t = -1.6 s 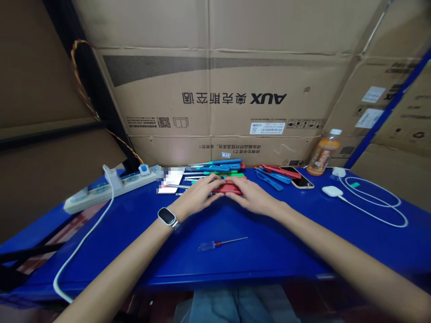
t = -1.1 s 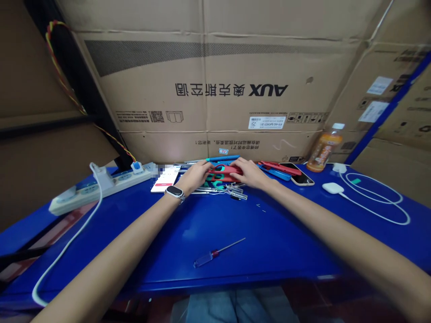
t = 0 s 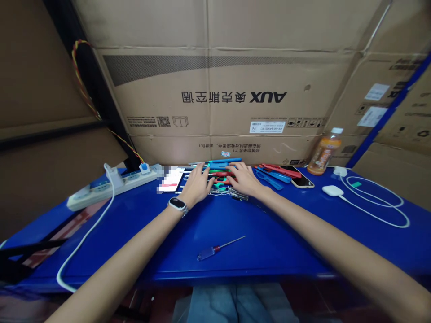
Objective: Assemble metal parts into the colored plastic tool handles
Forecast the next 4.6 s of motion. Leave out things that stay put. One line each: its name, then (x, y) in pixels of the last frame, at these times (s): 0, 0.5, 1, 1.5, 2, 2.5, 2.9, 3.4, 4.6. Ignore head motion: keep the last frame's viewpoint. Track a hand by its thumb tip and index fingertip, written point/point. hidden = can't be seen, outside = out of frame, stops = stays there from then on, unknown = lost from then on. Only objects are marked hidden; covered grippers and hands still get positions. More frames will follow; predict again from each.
assembled red lighter with metal tube: (224, 173) (229, 173) (235, 174) (244, 174) stops
clear-handled screwdriver: (218, 249) (218, 249) (218, 249) (218, 249) (222, 218) (223, 205) stops
left hand: (214, 179)/(211, 170) (225, 173)/(214, 167) (211, 177)/(210, 171) (219, 196)/(220, 197) (218, 197)/(220, 199) (213, 192)/(215, 190) (215, 192)/(215, 189) (223, 192)/(224, 192) (260, 178)/(266, 173)
right hand: (228, 177)/(225, 170) (226, 173)/(223, 166) (227, 173)/(224, 166) (233, 214)/(235, 209) (226, 211)/(234, 211) (214, 169)/(214, 166) (221, 171)/(221, 168) (244, 180)/(239, 180) (276, 185)/(275, 174)

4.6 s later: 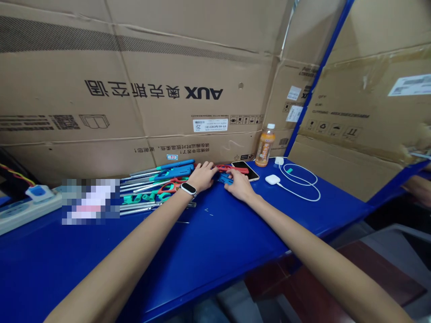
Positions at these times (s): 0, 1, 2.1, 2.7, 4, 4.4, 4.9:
red plastic handle half-shell: hidden (219, 171) (112, 237) (120, 249) stops
red plastic handle half-shell: hidden (229, 174) (167, 189) (153, 208) (176, 170) (170, 177) (158, 248)
left hand: (211, 180)/(218, 174) (213, 192)/(218, 189) (128, 228)/(130, 224) (144, 229)/(133, 215) (176, 175)/(180, 179) (168, 180)/(169, 182) (159, 200)/(161, 200)
right hand: (227, 185)/(226, 174) (234, 182)/(230, 176) (165, 199)/(169, 194) (155, 209)/(168, 208) (175, 179)/(184, 179) (175, 183)/(181, 182) (174, 203)/(169, 197)

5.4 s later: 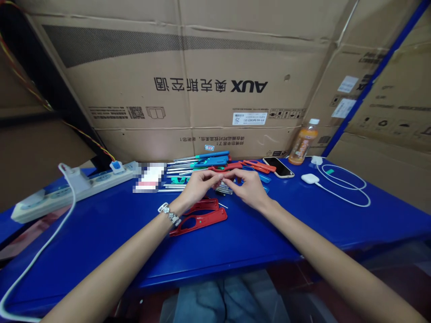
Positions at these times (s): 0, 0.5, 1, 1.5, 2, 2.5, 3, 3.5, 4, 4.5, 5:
red plastic handle half-shell: (203, 206) (203, 206) (203, 206) (203, 206) (191, 209) (202, 208) stops
red plastic handle half-shell: (203, 221) (203, 221) (203, 221) (203, 221) (202, 220) (210, 174) (205, 177) (198, 181) stops
left hand: (225, 176)/(222, 185) (219, 193)/(221, 192) (219, 189)/(219, 190) (211, 187)/(213, 187) (189, 200)/(189, 200) (192, 204)/(192, 206) (187, 192)/(189, 192) (192, 192)/(198, 190) (194, 191)/(199, 190) (194, 191)/(199, 189) (193, 188)/(198, 185)
right hand: (224, 180)/(222, 181) (229, 195)/(226, 197) (227, 191)/(225, 194) (225, 192)/(224, 193) (207, 229)/(208, 217) (208, 179)/(214, 176) (215, 182)/(217, 182) (208, 190)/(208, 189) (207, 190)/(204, 189) (207, 189)/(206, 190) (204, 189)/(201, 189)

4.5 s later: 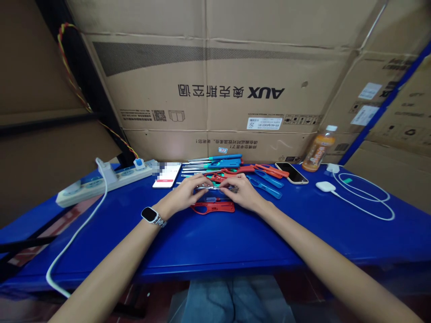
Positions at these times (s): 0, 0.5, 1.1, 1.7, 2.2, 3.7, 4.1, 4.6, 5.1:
metal tube with wired igniter assembly: (213, 188) (212, 186) (212, 186) (215, 185) (215, 182) (209, 183) (208, 198) (208, 201) (212, 201)
left hand: (208, 190)/(213, 188) (208, 187)/(213, 185) (208, 188)/(214, 185) (205, 182)/(212, 180) (206, 184)/(213, 181) (198, 183)/(199, 183) (194, 201)/(195, 201) (205, 206)/(203, 206) (212, 202)/(212, 202)
right hand: (221, 189)/(219, 190) (218, 189)/(215, 189) (219, 187)/(215, 187) (231, 188)/(231, 184) (229, 180)/(228, 170) (222, 186)/(217, 185) (222, 200)/(220, 202) (219, 205)/(218, 204) (219, 203)/(217, 201)

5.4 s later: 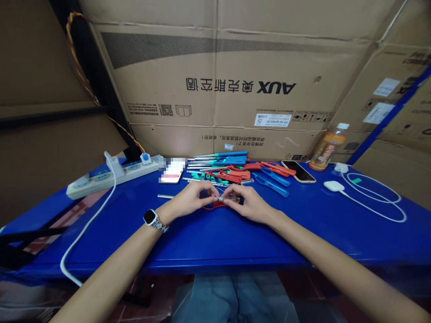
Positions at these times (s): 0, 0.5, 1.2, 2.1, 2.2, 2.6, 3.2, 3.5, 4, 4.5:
red plastic handle half-shell: (218, 204) (219, 203) (219, 205) (221, 204) (220, 205) (220, 204) (223, 203) stops
left hand: (220, 198)/(219, 200) (213, 198)/(217, 194) (217, 194)/(216, 197) (220, 199)/(220, 203) (220, 199)/(220, 203) (217, 201)/(219, 203) (220, 200)/(222, 203) (221, 201)/(225, 203) (220, 202)/(229, 201) (220, 202)/(225, 204)
right hand: (225, 201)/(224, 199) (229, 199)/(227, 196) (225, 204)/(224, 203) (227, 202)/(223, 199) (226, 202)/(222, 202) (227, 202)/(224, 202) (228, 199)/(222, 194) (229, 197)/(224, 191) (230, 194)/(226, 191) (232, 199)/(228, 198)

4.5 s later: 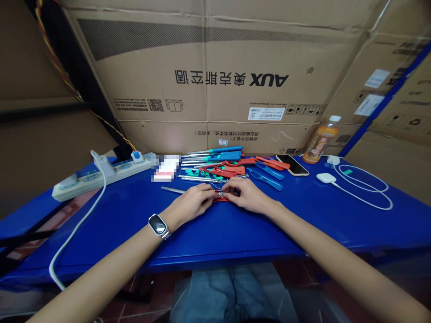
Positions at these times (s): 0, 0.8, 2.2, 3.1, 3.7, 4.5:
red plastic handle half-shell: (220, 199) (219, 199) (212, 197) stops
metal tube with wired igniter assembly: (218, 193) (218, 193) (206, 192) stops
left hand: (214, 198)/(219, 200) (212, 199)/(220, 197) (207, 197)/(209, 195) (203, 197)/(205, 198) (202, 195)/(203, 198) (200, 193)/(201, 199)
right hand: (226, 194)/(222, 194) (227, 196)/(224, 199) (216, 194)/(214, 195) stops

